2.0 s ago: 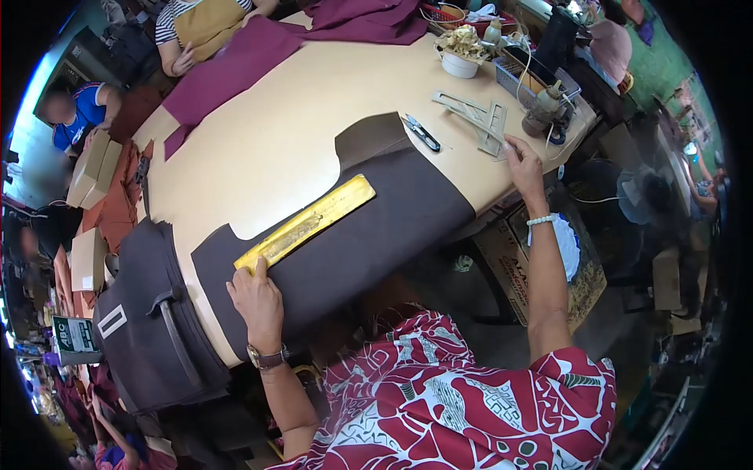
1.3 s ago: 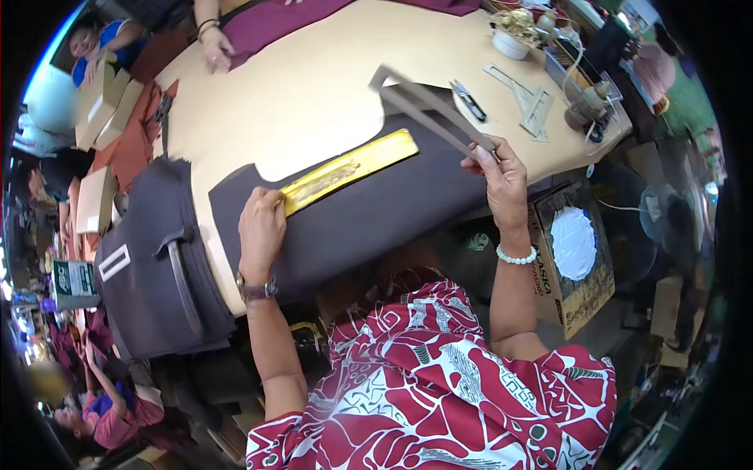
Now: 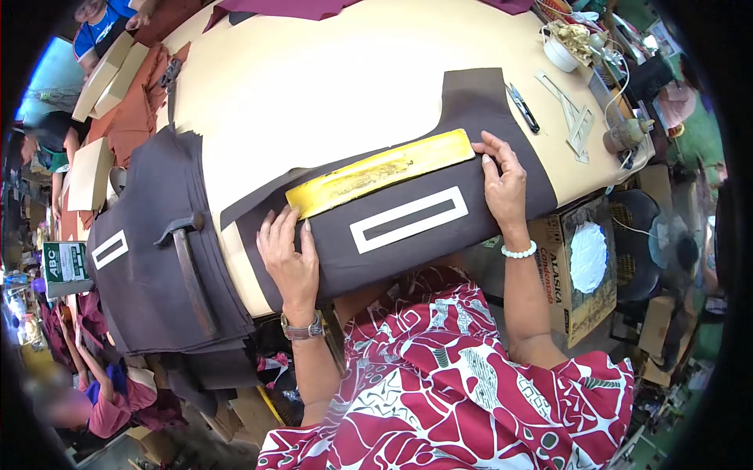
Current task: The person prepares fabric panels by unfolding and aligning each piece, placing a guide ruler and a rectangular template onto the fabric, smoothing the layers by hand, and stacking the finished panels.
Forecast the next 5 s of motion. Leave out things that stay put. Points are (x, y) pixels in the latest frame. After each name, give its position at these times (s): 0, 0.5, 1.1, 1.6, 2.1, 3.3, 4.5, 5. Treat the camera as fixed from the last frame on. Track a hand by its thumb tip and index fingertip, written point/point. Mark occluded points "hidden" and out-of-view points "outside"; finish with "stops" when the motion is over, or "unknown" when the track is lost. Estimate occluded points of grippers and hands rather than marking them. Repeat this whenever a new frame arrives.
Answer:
yellow ruler: (380, 170) (380, 170) (378, 172) (378, 174) (385, 171) (384, 171) (390, 165) (405, 163)
white rectangular slotted template: (408, 219) (408, 219) (408, 219) (408, 215) (404, 200) (397, 202) (401, 202) (403, 211)
left hand: (303, 226)/(295, 209) (306, 228)/(301, 210) (318, 219)/(311, 199) (361, 240)/(320, 199) (322, 208)/(315, 194) (345, 220)/(321, 193) (335, 253)/(355, 222) (321, 227)/(292, 202)
right hand: (486, 157)/(484, 135) (486, 157)/(484, 135) (485, 166)/(488, 154) (461, 188)/(471, 165) (457, 173)/(463, 152) (454, 173)/(464, 151) (430, 210)/(448, 168) (431, 173)/(428, 147)

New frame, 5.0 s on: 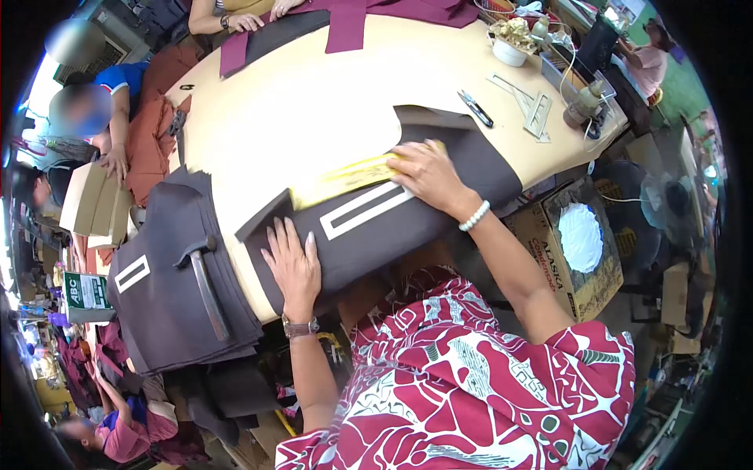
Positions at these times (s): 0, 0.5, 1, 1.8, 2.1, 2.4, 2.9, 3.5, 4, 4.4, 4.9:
yellow ruler: (365, 173) (473, 96) (474, 117) stops
white rectangular slotted template: (369, 208) (369, 208) (328, 232) (129, 275) (132, 275) (126, 274) stops
dark brown fabric panel: (376, 217) (376, 217) (361, 225) (177, 288) (180, 289) (176, 293) (170, 297) stops
hammer: (205, 286) (205, 286) (205, 286) (209, 260) (211, 250) (214, 237) (245, 245) (208, 281) (196, 288) stops
left hand: (309, 238)/(284, 220) (302, 243)/(276, 226) (256, 260)/(250, 247) (104, 278)/(87, 291) (133, 258)/(117, 273) (131, 256)/(109, 268) (151, 249)/(129, 259) (148, 246)/(124, 253) (240, 377)/(227, 387) (265, 376)/(256, 376) (250, 384)/(244, 385)
right hand: (394, 180)/(389, 159) (492, 133)/(504, 127) (448, 133)/(456, 131) (190, 211)/(179, 194) (195, 221)/(190, 203) (202, 222)/(191, 193) (245, 204)/(229, 177) (209, 247)/(190, 233) (276, 289)/(254, 268) (271, 285)/(251, 266) (270, 285)/(251, 267)

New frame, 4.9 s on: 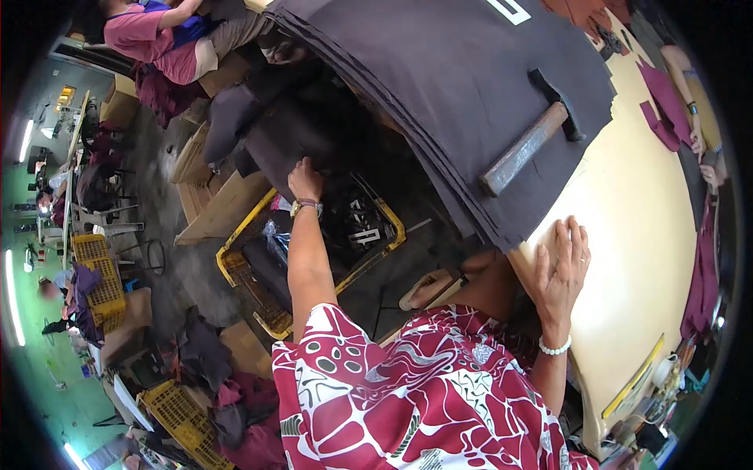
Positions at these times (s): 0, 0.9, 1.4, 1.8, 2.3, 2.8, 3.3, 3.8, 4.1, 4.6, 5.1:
dark brown fabric panel: (294, 143) (595, 274) (698, 255) (645, 275) (623, 282) (594, 218) (604, 226) (595, 231) (605, 285) (605, 281) (604, 279)
left hand: (315, 170)/(310, 162) (657, 271)/(660, 239) unknown
right hand: (546, 248)/(562, 223) (634, 250)/(648, 219) unknown

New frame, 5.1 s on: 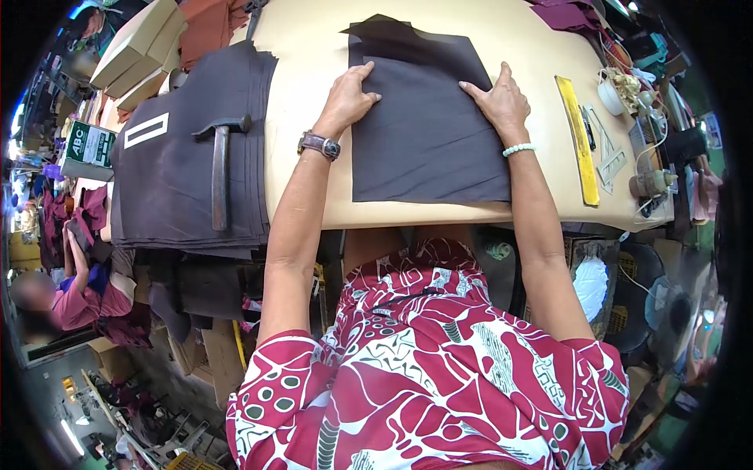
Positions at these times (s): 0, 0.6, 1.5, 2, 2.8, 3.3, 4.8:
dark brown fabric panel: (426, 123) (436, 125) (424, 113) (424, 113) (435, 167) (431, 163) (435, 156)
black thread snips: (588, 129) (588, 129) (588, 129) (588, 129) (588, 129) (588, 113) (512, 126)
left hand: (377, 96)/(369, 64) (436, 103)/(440, 67) (508, 194)/(490, 132) (510, 192)/(491, 132) (489, 123)/(485, 106) (487, 116)/(480, 108) (498, 115)/(496, 91)
right hand: (462, 84)/(506, 65) (461, 86)/(507, 65) (508, 172)/(500, 141) (487, 63)/(491, 38) (529, 113)/(557, 94) (588, 119)/(591, 117) (521, 124)/(525, 108)

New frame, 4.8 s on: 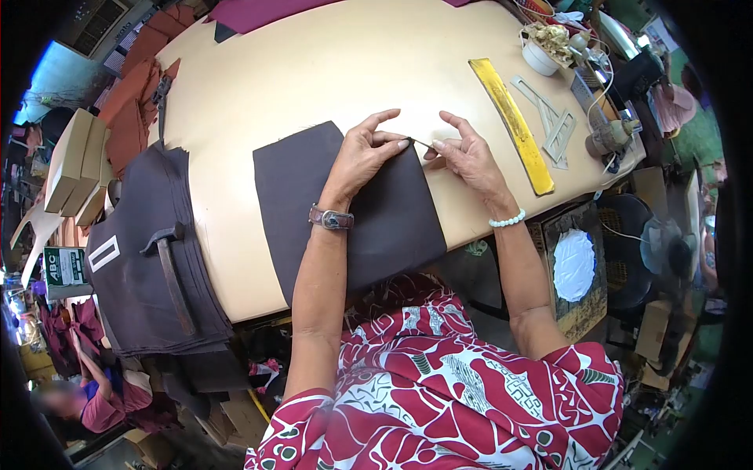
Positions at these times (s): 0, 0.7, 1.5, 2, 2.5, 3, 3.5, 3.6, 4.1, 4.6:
dark brown fabric panel: (351, 217) (351, 220) (352, 217) (335, 221) (336, 227) (342, 226) (365, 225) (366, 230) (367, 216) (374, 210)
black thread snips: (428, 146) (427, 146) (519, 99) (532, 112) stops
left hand: (406, 144)/(399, 114) (407, 144)/(398, 115) (400, 147)/(400, 118) (318, 196)/(287, 173) (267, 273)/(250, 265) (285, 266)/(252, 243) (252, 261)/(238, 230) (241, 258)/(224, 225) (278, 227)/(252, 202) (287, 201)/(250, 176)
right hand: (435, 143)/(440, 118) (435, 143)/(443, 117) (520, 101)/(539, 93) (387, 203)/(397, 172) (309, 242)/(301, 220) (299, 243)/(299, 217) (483, 176)/(465, 155) (502, 169)/(482, 143) (461, 158)/(468, 134) (467, 104)/(483, 82)

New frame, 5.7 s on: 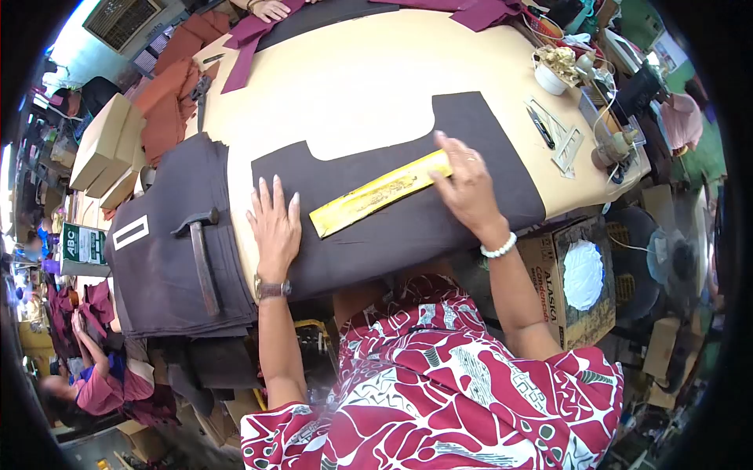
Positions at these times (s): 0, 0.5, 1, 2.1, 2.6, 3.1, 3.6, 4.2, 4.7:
yellow ruler: (382, 192) (389, 195) (387, 183) (378, 173) (377, 170) (376, 169) (377, 170) (378, 167) (383, 167)
left hand: (301, 202)/(274, 179) (307, 242)/(277, 220) (324, 233)/(309, 211) (312, 219)/(306, 196) (316, 219)/(309, 199) (313, 218)/(308, 199) (314, 218)/(308, 197) (318, 211)/(318, 195) (321, 209)/(330, 186)
right hand: (430, 174)/(440, 135) (482, 178)/(491, 153) (474, 168)/(471, 148) (460, 176)/(456, 157) (457, 177)/(453, 157) (456, 176)/(452, 156) (456, 176)/(452, 156) (453, 160)/(454, 154) (566, 158)/(568, 154)

